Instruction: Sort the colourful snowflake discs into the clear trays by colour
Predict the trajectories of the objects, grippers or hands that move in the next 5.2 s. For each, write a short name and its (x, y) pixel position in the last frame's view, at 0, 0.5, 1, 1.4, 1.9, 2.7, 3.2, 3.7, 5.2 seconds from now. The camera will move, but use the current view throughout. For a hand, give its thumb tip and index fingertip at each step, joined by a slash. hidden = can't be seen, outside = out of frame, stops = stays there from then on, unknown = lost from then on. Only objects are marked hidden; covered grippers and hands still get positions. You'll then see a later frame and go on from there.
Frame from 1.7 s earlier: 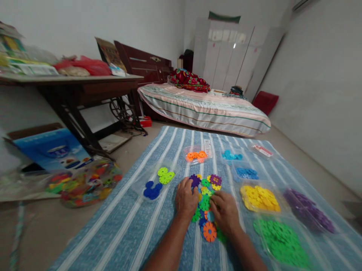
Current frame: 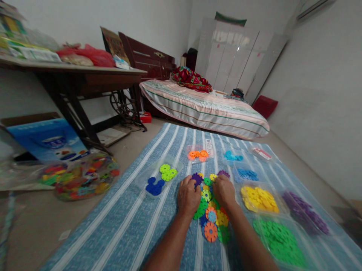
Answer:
right hand: (216, 183)/(215, 185) (218, 183)/(218, 182) (216, 181)/(217, 181) (217, 180)/(217, 181) (220, 181)/(218, 186) (213, 182)/(209, 182) (201, 175)/(200, 176) (224, 175)/(224, 178) (206, 187)/(208, 187)

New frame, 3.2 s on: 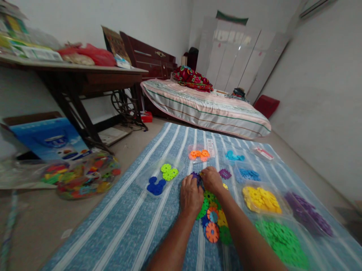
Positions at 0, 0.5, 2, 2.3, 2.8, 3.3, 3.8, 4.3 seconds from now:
right hand: (203, 175)/(202, 176) (226, 175)/(225, 178) (207, 186)/(210, 187) (207, 188)/(210, 188) (208, 188)/(209, 188) (224, 180)/(224, 183) (230, 198)/(228, 196) (236, 206)/(230, 202)

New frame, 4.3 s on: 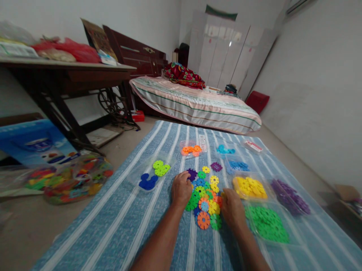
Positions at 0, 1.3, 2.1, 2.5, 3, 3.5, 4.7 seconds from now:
small yellow snowflake disc: (221, 196) (240, 185) hidden hidden hidden hidden hidden
left hand: (186, 181)/(191, 176) (187, 182)/(189, 178) (190, 188)/(189, 186) (191, 186)/(187, 191) (191, 187)/(194, 185) (199, 201)/(203, 206) (188, 196)/(189, 189)
right hand: (226, 196)/(220, 194) (240, 187)/(239, 181) (219, 210)/(213, 209) (214, 215)/(209, 218) (212, 213)/(206, 211) (205, 208)/(201, 205) (206, 197)/(203, 193)

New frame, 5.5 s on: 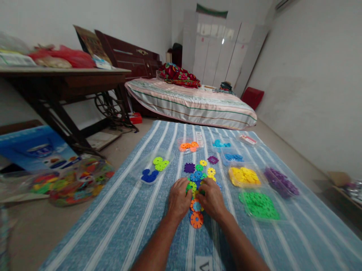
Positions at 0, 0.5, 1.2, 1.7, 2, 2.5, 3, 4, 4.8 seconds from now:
lime green snowflake disc: (192, 187) (192, 187) (192, 187) (192, 187) (192, 187) (192, 187) (195, 186) (162, 161) (167, 161)
right hand: (198, 194)/(197, 194) (196, 194)/(197, 193) (225, 172)/(225, 175) (202, 188)/(198, 186) (196, 189)/(192, 182) (195, 188)/(191, 182) (198, 186)/(196, 187) (169, 155)/(167, 157) (206, 205)/(202, 205)

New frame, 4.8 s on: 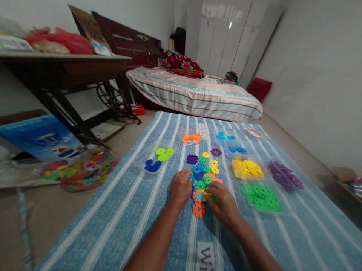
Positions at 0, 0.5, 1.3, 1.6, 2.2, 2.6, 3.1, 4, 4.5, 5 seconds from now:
small light blue snowflake disc: (199, 196) (200, 196) (228, 134) hidden hidden hidden hidden hidden hidden hidden
large green snowflake disc: (214, 201) (214, 201) (214, 201) (214, 201) (214, 201) (214, 201) (214, 201) (216, 196) (216, 195) (230, 191)
green snowflake disc: hidden hidden (208, 181) (208, 181) (209, 179) (223, 179) hidden hidden hidden hidden
left hand: (189, 179)/(193, 173) (188, 178)/(193, 174) (188, 179)/(192, 174) (189, 179)/(193, 174) (189, 178)/(193, 173) (188, 177)/(193, 173) (191, 177)/(194, 173) (202, 182)/(199, 176) (200, 182)/(199, 178) (197, 182)/(195, 184)
right hand: (207, 195)/(204, 195) (199, 199)/(195, 196) (226, 132)/(227, 130) (214, 171)/(212, 172) (208, 183)/(207, 177) (227, 178)/(226, 180) (223, 197)/(220, 196) (211, 201)/(216, 198) (214, 201)/(216, 198) (230, 194)/(226, 188)

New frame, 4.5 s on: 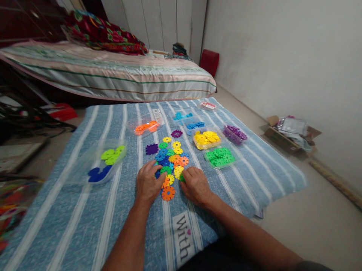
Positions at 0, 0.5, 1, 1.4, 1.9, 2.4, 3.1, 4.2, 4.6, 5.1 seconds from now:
large orange snowflake disc: (165, 182) (165, 182) (165, 182) (165, 182) (165, 182) (165, 182) (165, 182) (159, 157) (144, 128) (144, 128)
large green snowflake disc: (183, 177) (192, 168) hidden hidden hidden hidden hidden hidden hidden hidden
green snowflake disc: (166, 171) (166, 171) (166, 171) (165, 173) (168, 174) (211, 159) hidden hidden hidden hidden
left hand: (164, 172)/(163, 169) (160, 174)/(159, 176) (158, 172)/(160, 176) (159, 171)/(161, 175) (155, 170)/(158, 170) (150, 168)/(153, 166) (149, 167)/(151, 164) (150, 169)/(153, 166) stops
right hand: (182, 182)/(182, 179) (191, 171)/(187, 167) (182, 173)/(178, 170) (168, 174)/(165, 173) (171, 173)/(170, 176) (208, 154)/(209, 153) (164, 194)/(162, 189) (157, 151)/(160, 156) (152, 128)/(154, 132) (169, 199)/(167, 189)

